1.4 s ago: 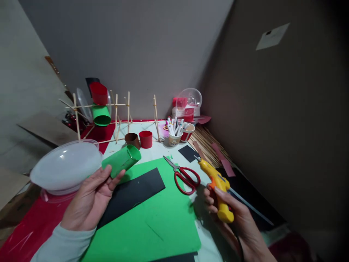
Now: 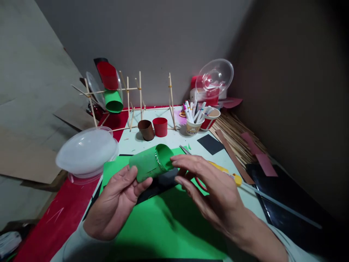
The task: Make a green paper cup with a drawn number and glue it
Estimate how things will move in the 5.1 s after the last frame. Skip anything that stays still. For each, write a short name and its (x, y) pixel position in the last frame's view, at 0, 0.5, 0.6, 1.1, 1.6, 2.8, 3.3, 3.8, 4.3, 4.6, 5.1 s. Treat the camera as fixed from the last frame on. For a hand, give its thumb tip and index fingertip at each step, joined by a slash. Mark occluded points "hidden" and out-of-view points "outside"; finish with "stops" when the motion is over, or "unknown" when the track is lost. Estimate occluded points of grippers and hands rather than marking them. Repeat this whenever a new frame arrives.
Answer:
green paper tube: (151, 162) (160, 167) (160, 167) (162, 168) (165, 168) (167, 168) (168, 169) stops
left hand: (136, 172)/(131, 168) (143, 168)/(140, 167) (144, 168)/(139, 170) (145, 169)/(139, 167) (157, 176)/(143, 168) (156, 178)/(145, 169) (159, 176)/(153, 172) (160, 177)/(153, 172) (159, 180)/(149, 175) (161, 181)/(146, 181) (162, 182)/(144, 185)
right hand: (178, 181)/(173, 169) (181, 179)/(182, 182) (184, 179)/(184, 183) (186, 180)/(185, 188) (187, 183)/(189, 191) (188, 179)/(188, 187) stops

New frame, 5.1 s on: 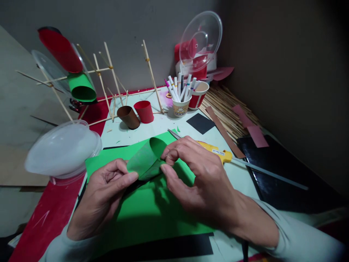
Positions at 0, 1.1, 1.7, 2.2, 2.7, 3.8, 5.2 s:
green paper tube: (147, 159) (148, 157) (144, 160) (156, 160) (151, 160) (144, 158) (139, 153)
left hand: (141, 172)/(123, 177) (141, 167)/(129, 154) (129, 172)/(140, 163) (146, 177)/(162, 165) (145, 168)/(139, 146) (124, 163)/(128, 151) (125, 157)/(129, 151)
right hand: (169, 163)/(169, 175) (166, 160)/(170, 150) (172, 148)/(172, 137) (159, 177)/(150, 144) (159, 174)/(155, 168) (80, 78)/(83, 70) (80, 94)/(75, 87)

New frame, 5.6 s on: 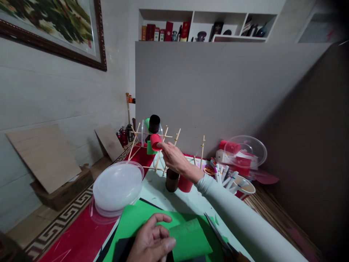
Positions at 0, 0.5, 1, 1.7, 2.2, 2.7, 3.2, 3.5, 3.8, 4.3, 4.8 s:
green paper tube: (190, 239) (189, 239) (187, 238) (201, 250) (225, 261) outside outside outside outside outside outside
left hand: (175, 237)/(170, 223) (177, 235)/(171, 222) (175, 233)/(169, 219) (194, 256)/(177, 224) (195, 245)/(184, 228) outside outside outside (185, 247)/(184, 259) outside outside/(198, 256)
right hand: (160, 153)/(157, 150) (161, 159)/(161, 152) (179, 156)/(175, 156) outside/(229, 259) outside outside outside outside outside outside outside/(213, 255)

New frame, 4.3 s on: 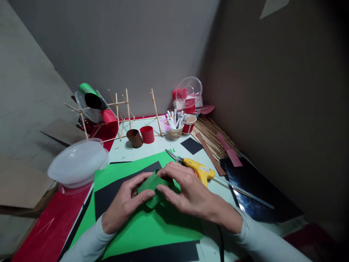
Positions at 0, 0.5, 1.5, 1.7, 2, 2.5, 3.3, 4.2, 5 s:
green paper tube: (154, 188) (149, 181) (148, 184) (144, 179) (138, 177) (122, 168) (114, 165) (100, 165) (122, 174)
yellow hot glue gun: (201, 171) (201, 171) (201, 171) (201, 171) (201, 171) (201, 171) (201, 171) (165, 167) (126, 198)
left hand: (155, 189)/(157, 172) (150, 181)/(150, 171) (151, 178)/(147, 174) (144, 174)/(141, 169) (139, 172)/(135, 166) (125, 160)/(123, 157) (115, 159)/(115, 153) (99, 159)/(103, 151) (119, 167)/(121, 162)
right hand: (158, 188)/(157, 182) (153, 183)/(157, 165) (160, 176)/(160, 163) (200, 149)/(198, 146) (282, 165)/(279, 168) (245, 181)/(242, 181) (210, 185)/(211, 175) (176, 185)/(175, 178) (171, 175)/(174, 172)

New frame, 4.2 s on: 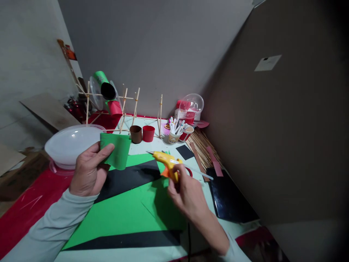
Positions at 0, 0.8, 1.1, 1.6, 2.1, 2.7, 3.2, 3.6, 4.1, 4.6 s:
green paper tube: (115, 150) (134, 161) (140, 166) (140, 165) (142, 169) (148, 175) (149, 174) (136, 166) stops
yellow hot glue gun: (170, 163) (142, 159) stops
red-handled scissors: (185, 169) (185, 169) (174, 165) (192, 172) (173, 153) (178, 151) (179, 153) (179, 153) (171, 163) (171, 163)
left hand: (120, 144)/(117, 138) (134, 155)/(133, 151) (140, 159)/(138, 157) (143, 162)/(141, 154) (145, 163)/(142, 158) (148, 171)/(143, 153) (147, 176)/(154, 171) (135, 167)/(136, 162) (136, 169)/(140, 164) (136, 170)/(138, 165)
right hand: (171, 181)/(171, 175) (166, 173)/(169, 171) (182, 176)/(180, 171) (201, 186)/(201, 177) (161, 171)/(168, 157) (154, 174)/(163, 161) (156, 172)/(164, 161) (164, 180)/(168, 171) (158, 195)/(162, 186) (157, 194)/(160, 185)

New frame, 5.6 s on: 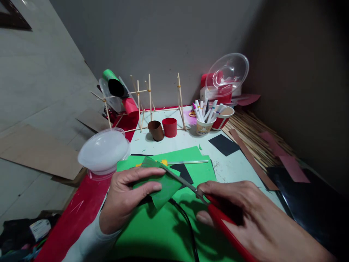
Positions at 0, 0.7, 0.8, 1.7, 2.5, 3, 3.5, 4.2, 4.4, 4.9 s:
green paper tube: (160, 183) (163, 184) (163, 184) (168, 186) (151, 173) (139, 160) (145, 161) (148, 164) stops
red-handled scissors: hidden (201, 194) (201, 194) (201, 195) (238, 174) (222, 188) (214, 187) (236, 185) stops
left hand: (162, 182)/(164, 172) (162, 183)/(165, 174) (163, 184)/(166, 176) (171, 185)/(171, 178) (153, 168)/(149, 148) (145, 157)/(137, 137) (146, 159)/(143, 141) (152, 167)/(147, 142) (153, 167)/(147, 142) (147, 161)/(147, 142)

